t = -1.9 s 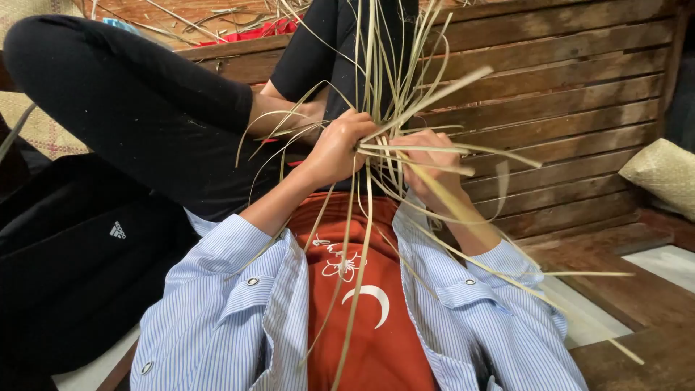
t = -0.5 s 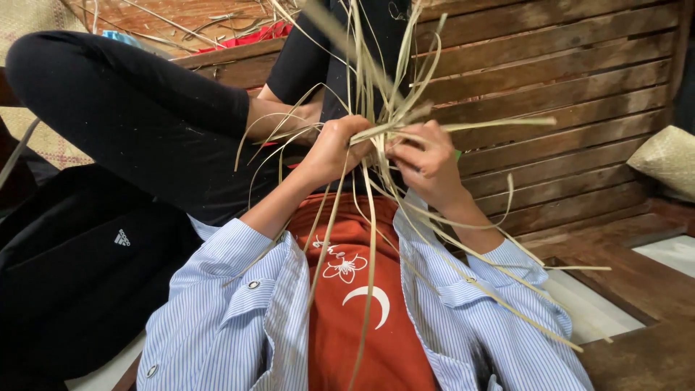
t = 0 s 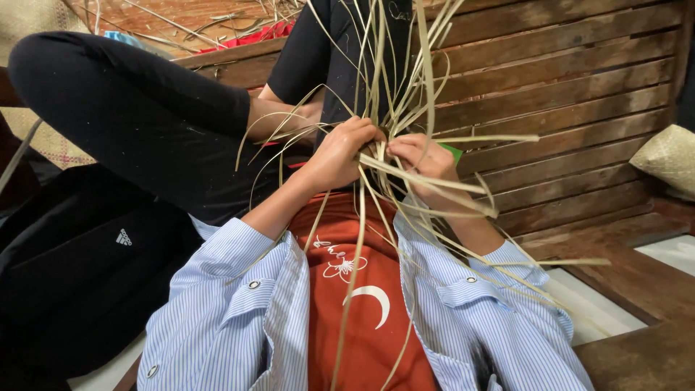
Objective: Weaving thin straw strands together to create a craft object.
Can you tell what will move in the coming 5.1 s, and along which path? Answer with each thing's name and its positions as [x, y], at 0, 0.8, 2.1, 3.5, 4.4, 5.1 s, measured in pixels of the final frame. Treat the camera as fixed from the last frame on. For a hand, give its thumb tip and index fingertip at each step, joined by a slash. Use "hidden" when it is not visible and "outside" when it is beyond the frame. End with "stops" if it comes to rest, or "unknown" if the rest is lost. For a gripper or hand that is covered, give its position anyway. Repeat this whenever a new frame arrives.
small woven straw piece with long loose strands: [381, 147] [369, 145] [378, 108] [372, 116] [382, 100] [370, 105]
left hand: [377, 155]/[378, 146] [375, 159]/[373, 151] [383, 128]/[377, 122] [167, 390]/[147, 358] [385, 99]/[367, 105] [384, 100]/[375, 80]
right hand: [397, 154]/[388, 151] [357, 154]/[366, 141] [635, 53]/[582, 82] [381, 135]/[384, 126] [399, 93]/[394, 74] [353, 139]/[339, 127]

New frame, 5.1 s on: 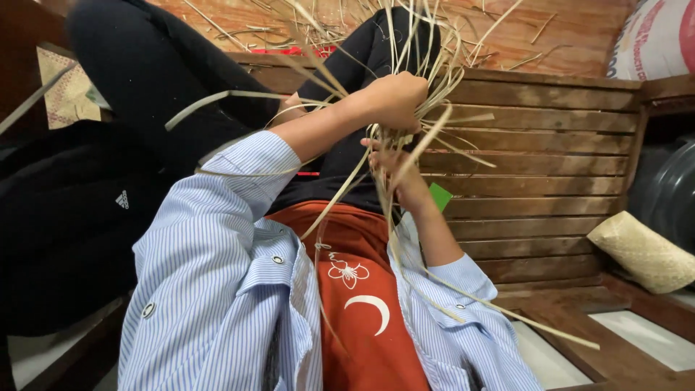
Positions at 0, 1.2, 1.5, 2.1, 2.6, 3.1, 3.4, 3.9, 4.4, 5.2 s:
small woven straw piece with long loose strands: [397, 130] [391, 114] [405, 132] [414, 140] [413, 140] [405, 132] [399, 138] stops
left hand: [410, 129]/[405, 111] [382, 100]/[377, 103] [407, 144]/[398, 138] [413, 141]/[397, 142] [401, 151]/[400, 139] [404, 138]/[405, 137] [392, 134]/[390, 133] [387, 138]/[388, 137] [385, 136]/[378, 139] [396, 140]/[393, 129]
right hand: [380, 156]/[364, 144] [362, 193]/[375, 148] [412, 188]/[420, 167] [430, 139]/[428, 143] [410, 150]/[406, 158] [409, 127]/[412, 119] [406, 127]/[404, 126] [389, 130]/[396, 129] [389, 155]/[387, 148] [413, 164]/[398, 140]

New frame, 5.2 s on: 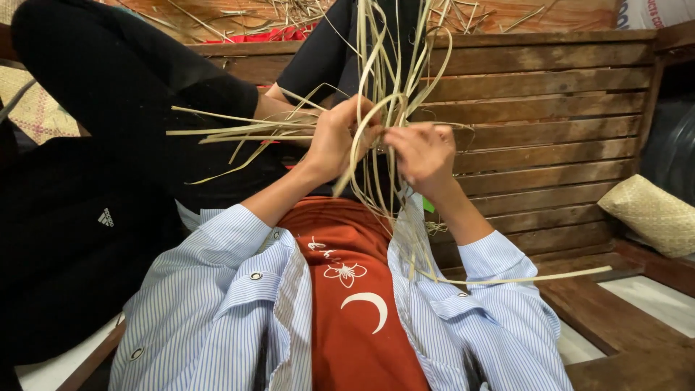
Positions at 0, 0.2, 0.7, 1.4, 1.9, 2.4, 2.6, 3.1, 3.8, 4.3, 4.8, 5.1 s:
small woven straw piece with long loose strands: [382, 133] [385, 135] [391, 136] [389, 138] [385, 139] [390, 139] [388, 138] [384, 147] [391, 146] [392, 144] [388, 150] [385, 147]
left hand: [383, 132]/[378, 121] [387, 135]/[384, 127] [387, 138]/[387, 117] [380, 137]/[388, 109] [380, 137]/[387, 105] [386, 143]/[398, 111] [383, 143]/[397, 112] [382, 148]/[387, 120] [378, 147]/[389, 116] [376, 152]/[393, 111] [382, 150]/[388, 114] [393, 154]/[392, 109]
right hand: [401, 158]/[385, 132] [392, 120]/[389, 122] [388, 130]/[404, 93] [387, 161]/[395, 144] [394, 156]/[388, 145] [405, 126]/[399, 126] [394, 127]/[403, 118] [393, 162]/[388, 160] [413, 170]/[395, 149] [399, 143]/[413, 107] [393, 175]/[387, 162] [360, 179]/[369, 161]

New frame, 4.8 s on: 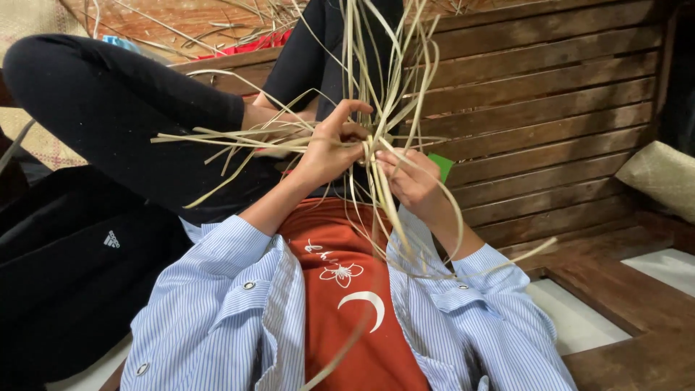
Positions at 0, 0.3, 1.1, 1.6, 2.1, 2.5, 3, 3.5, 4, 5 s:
left hand: [368, 147]/[371, 111] [379, 150]/[373, 106] [382, 153]/[384, 138] [379, 153]/[381, 144] [380, 152]/[374, 133] [380, 149]/[365, 130] [382, 162]/[384, 141] [360, 145]/[360, 141] [351, 145]/[350, 142] [360, 150]/[350, 136]
right hand: [381, 172]/[374, 159] [348, 178]/[355, 160] [493, 130]/[498, 120] [384, 143]/[387, 133] [393, 147]/[390, 140] [389, 158]/[390, 157] [371, 188]/[381, 176] [373, 144]/[371, 139] [360, 138]/[361, 132] [373, 173]/[363, 162]

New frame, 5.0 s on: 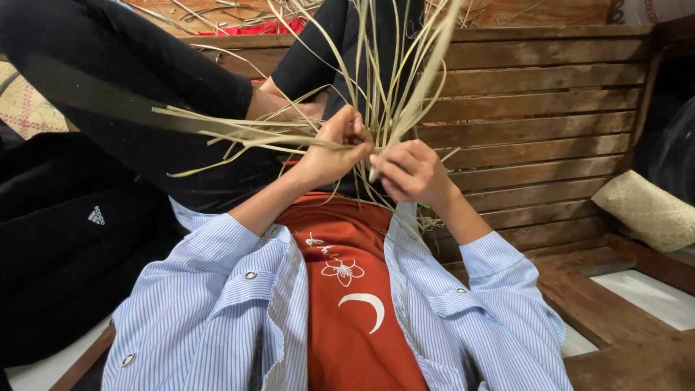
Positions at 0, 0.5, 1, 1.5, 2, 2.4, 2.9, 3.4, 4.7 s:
left hand: [369, 147]/[361, 131] [369, 144]/[359, 127] [367, 148]/[358, 128] [368, 148]/[362, 133] [372, 151]/[365, 135] [373, 154]/[368, 137] [374, 147]/[368, 125] [381, 152]/[377, 126] [378, 147]/[374, 138]
right hand: [383, 170]/[373, 158] [385, 173]/[376, 165] [379, 168]/[372, 160] [373, 173]/[373, 167] [378, 138]/[384, 139] [385, 143]/[386, 138] [384, 158]/[381, 156] [387, 140]/[388, 144] [381, 171]/[381, 155]

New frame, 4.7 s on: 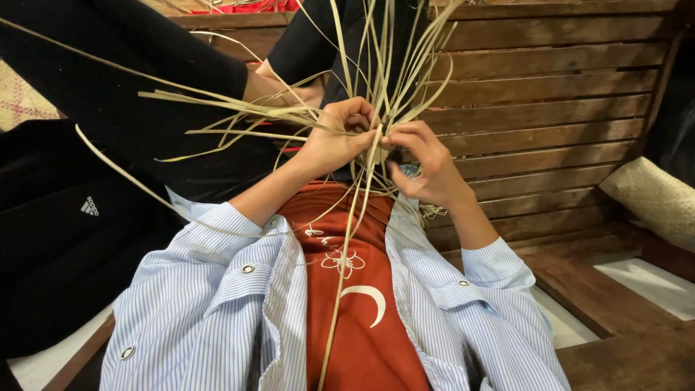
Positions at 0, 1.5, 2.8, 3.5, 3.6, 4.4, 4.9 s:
small woven straw piece with long loose strands: [377, 148] [387, 140] [390, 143] [399, 111] [399, 109] [398, 116] [392, 122]
left hand: [381, 134]/[377, 125] [385, 141]/[382, 113] [391, 149]/[387, 112] [422, 119]/[433, 60] [413, 120]/[425, 68] [401, 113]/[397, 90] [384, 131]/[383, 116]
right hand: [383, 159]/[384, 143] [397, 130]/[402, 124] [544, 36]/[599, 17] [415, 113]/[488, 84] [416, 114]/[453, 92] [407, 127]/[413, 131] [398, 124]/[401, 126]

